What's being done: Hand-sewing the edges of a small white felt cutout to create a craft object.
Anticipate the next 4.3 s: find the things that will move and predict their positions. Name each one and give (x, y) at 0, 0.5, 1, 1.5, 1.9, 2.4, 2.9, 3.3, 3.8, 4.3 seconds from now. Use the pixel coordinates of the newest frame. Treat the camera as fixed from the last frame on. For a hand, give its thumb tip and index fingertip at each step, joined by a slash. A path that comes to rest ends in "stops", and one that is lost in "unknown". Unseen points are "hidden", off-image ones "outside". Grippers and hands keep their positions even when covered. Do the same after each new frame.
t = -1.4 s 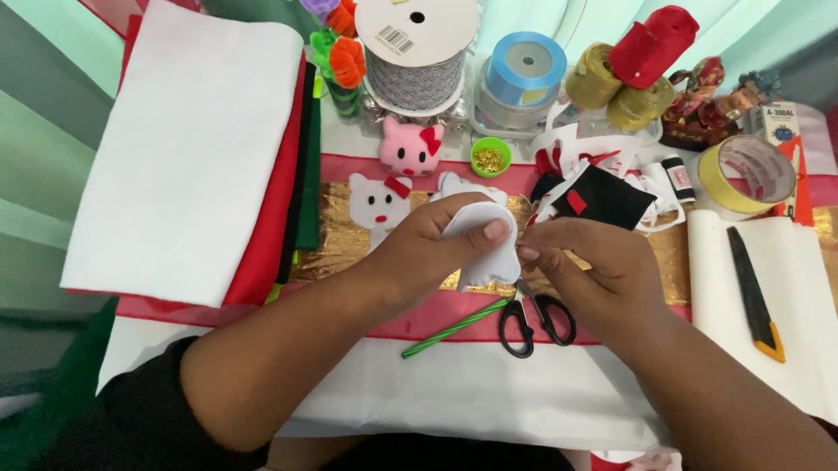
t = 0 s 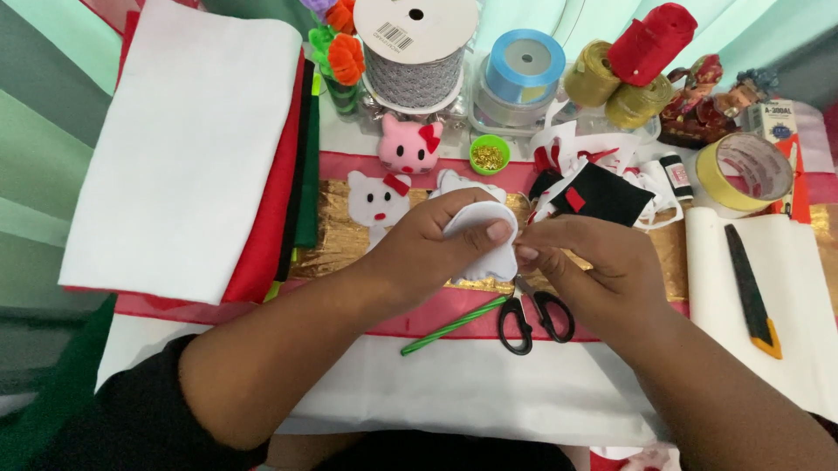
white felt cutout: (484, 245) (485, 242) (490, 236) (486, 228) (481, 225) (484, 220) (484, 214) (485, 216) (485, 216) (489, 223)
sewing needle with white thread: (519, 238) (518, 234) (517, 234) (531, 215) (665, 139) (653, 161) (506, 243) (501, 247) (503, 245) (510, 236)
left hand: (508, 217)/(514, 232) (508, 218)/(512, 229) (508, 216)/(500, 233) (498, 210)/(482, 234) (493, 211)/(481, 232) (493, 207)/(485, 228) (496, 204)/(498, 209) (493, 205)/(498, 211) (496, 206)/(498, 212) (499, 222)/(504, 212)
right hand: (543, 241)/(515, 236) (530, 239)/(514, 225) (533, 249)/(523, 227) (528, 249)/(526, 241) (714, 131)/(735, 139) (676, 142)/(675, 147) (514, 247)/(505, 243) (511, 257)/(497, 257) stops

